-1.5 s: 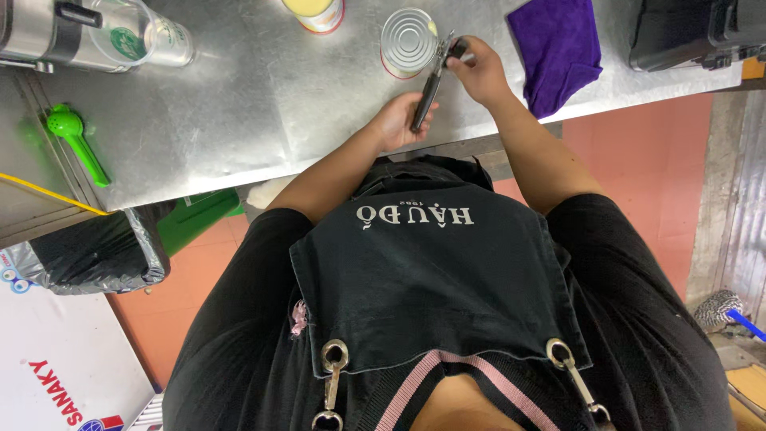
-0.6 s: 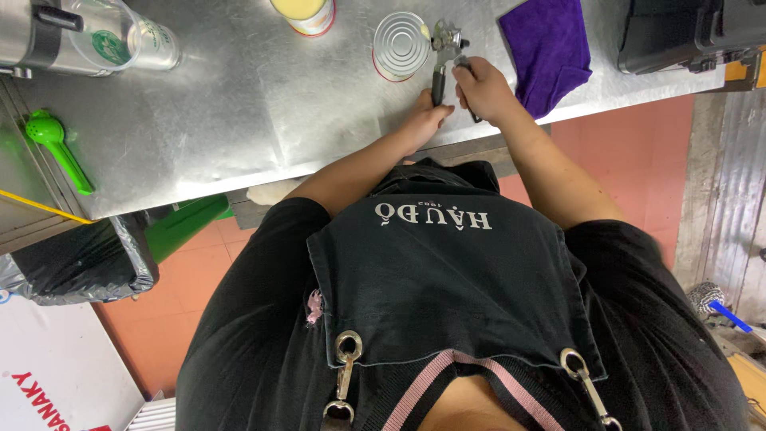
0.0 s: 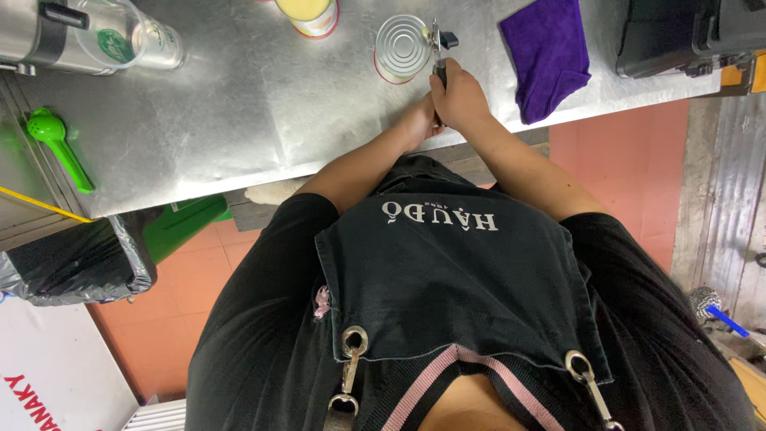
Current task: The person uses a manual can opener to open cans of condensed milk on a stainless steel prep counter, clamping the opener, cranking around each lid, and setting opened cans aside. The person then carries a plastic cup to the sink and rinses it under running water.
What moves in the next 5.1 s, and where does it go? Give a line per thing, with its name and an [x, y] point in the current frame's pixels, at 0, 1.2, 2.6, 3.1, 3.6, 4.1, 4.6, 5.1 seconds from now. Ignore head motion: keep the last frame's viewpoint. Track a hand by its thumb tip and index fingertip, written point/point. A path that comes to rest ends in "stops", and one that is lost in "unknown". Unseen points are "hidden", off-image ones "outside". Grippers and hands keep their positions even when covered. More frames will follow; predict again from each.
manual can opener with black handles: [439, 65] [432, 68] [416, 57] [413, 53] [420, 54] [418, 64] [420, 65] [420, 57]
left hand: [438, 85]/[450, 103] [440, 76]/[433, 86] [420, 74]/[416, 84] [417, 72]/[412, 86] [422, 74]/[417, 84] [423, 82]/[414, 90] [422, 87]/[412, 97] [421, 79]/[416, 86]
right hand: [432, 80]/[444, 70] [446, 69]/[455, 29] [427, 46]/[438, 31] [433, 14]/[429, 47] [430, 59]/[446, 26] [441, 29]/[446, 45] [441, 34]/[438, 63] [428, 70]/[450, 29]

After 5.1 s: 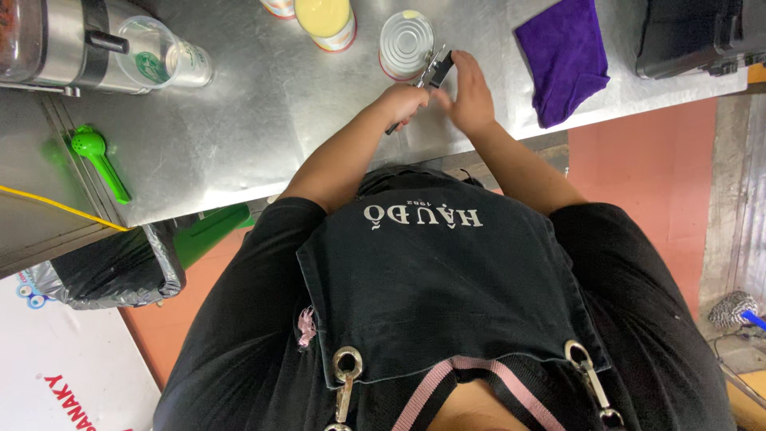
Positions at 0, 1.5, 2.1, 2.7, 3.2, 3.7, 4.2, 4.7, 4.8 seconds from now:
left hand: [425, 100]/[420, 106] [432, 113]/[423, 119] [429, 109]/[420, 115] [436, 101]/[427, 107] [436, 96]/[432, 97] [436, 100]/[426, 107] [430, 101]/[420, 107] stops
right hand: [432, 92]/[455, 54] [446, 87]/[458, 86] [441, 105]/[465, 70] [458, 63]/[459, 75] [451, 53]/[452, 66] [444, 97]/[472, 60] [467, 48]/[449, 86] [447, 63]/[453, 70] [463, 45]/[446, 76]

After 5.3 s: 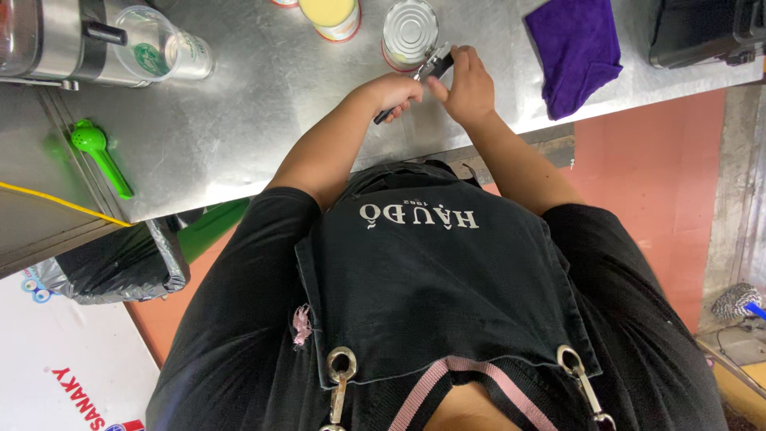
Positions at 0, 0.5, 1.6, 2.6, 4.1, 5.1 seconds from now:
manual can opener with black handles: [419, 77] [421, 76] [412, 70] [417, 69] [473, 36] [484, 38]
left hand: [419, 97]/[411, 101] [418, 101]/[412, 103] [412, 92]/[404, 97] [384, 40]/[430, 75] [397, 124]/[390, 121] [363, 133]/[359, 132]
right hand: [443, 67]/[456, 50] [431, 80]/[450, 62] [444, 41]/[441, 75] [403, 93]/[418, 86] [481, 51]/[487, 9] [429, 63]/outside

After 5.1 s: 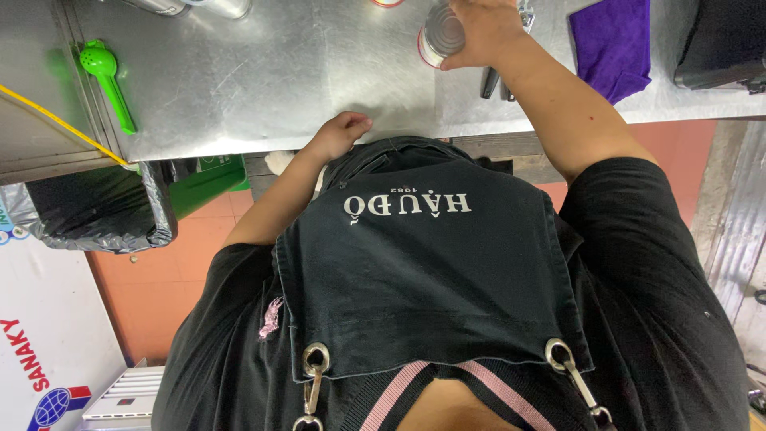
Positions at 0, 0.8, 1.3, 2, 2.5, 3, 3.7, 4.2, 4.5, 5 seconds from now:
round metal can lid: [446, 30] [452, 14] [470, 2] [464, 42] [467, 60] outside outside [56, 137] hidden hidden
left hand: [370, 123]/[365, 121] [367, 121]/[365, 124] [364, 122]/[362, 123] [340, 129]/[338, 135] [335, 122]/[327, 131] [344, 124]/[347, 137] [329, 181]/[347, 181] [316, 256]/[327, 241] [287, 254]/[300, 241] [238, 148]/[239, 137]
right hand: [446, 68]/[454, 7] [467, 29]/[470, 23] [496, 3]/[499, 5] [487, 55]/[491, 55] [478, 68]/[483, 69] [494, 42]/[500, 43] outside [72, 128]/[93, 135] [156, 142]/[173, 147] [499, 34]/[493, 25]

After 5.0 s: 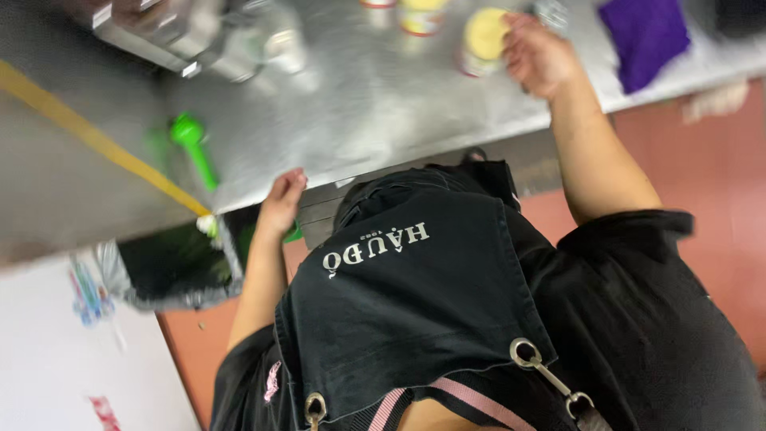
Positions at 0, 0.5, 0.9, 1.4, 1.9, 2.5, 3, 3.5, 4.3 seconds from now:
manual can opener with black handles: [548, 24] [548, 24] [548, 24] [585, 39] [584, 63] [498, 62] [464, 53] [464, 53] [455, 61]
condensed milk can: [483, 42] [483, 42] [476, 47] outside stops
condensed milk can: [378, 5] [378, 5] [378, 5] [378, 5] [372, 2] [418, 56] stops
left hand: [301, 181]/[299, 174] [361, 94]/[340, 59] [451, 118]/[416, 77] [411, 72]/[399, 62] [374, 31]/outside [457, 124]/[446, 92] [477, 105]/[468, 76] [488, 113]/[477, 80] [473, 94]/[469, 101]
right hand: [514, 32]/[508, 27] [599, 64]/[630, 62] [591, 61]/[609, 43] [560, 98]/[557, 83] [584, 143]/[567, 123] [497, 94]/[496, 98] [456, 75]/[454, 80] [464, 76]/[465, 76] [432, 88]/[445, 91]

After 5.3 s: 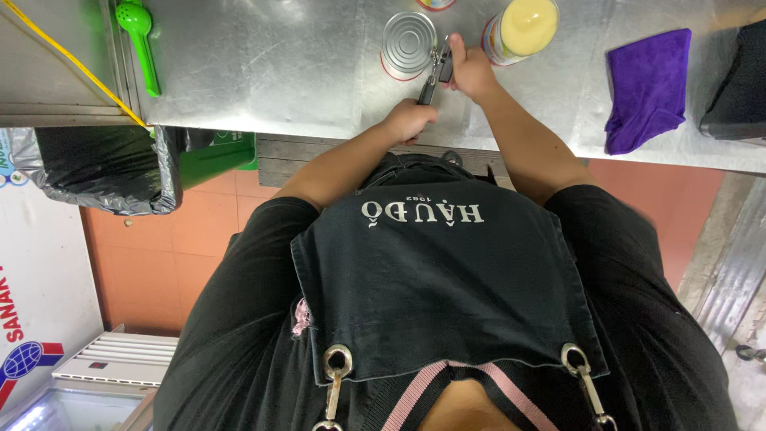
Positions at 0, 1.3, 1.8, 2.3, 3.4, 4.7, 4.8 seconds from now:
left hand: [434, 114]/[427, 121] [423, 117]/[415, 122] [435, 101]/[414, 120] [432, 103]/[422, 109] [439, 98]/[452, 101] [434, 97]/[425, 109] [433, 99]/[423, 116]
right hand: [452, 31]/[446, 64] [445, 41]/[444, 66] [445, 60]/[439, 68] [440, 77]/[447, 57] [460, 51]/[458, 74] [442, 86]/[459, 44] [442, 85]/[458, 45]

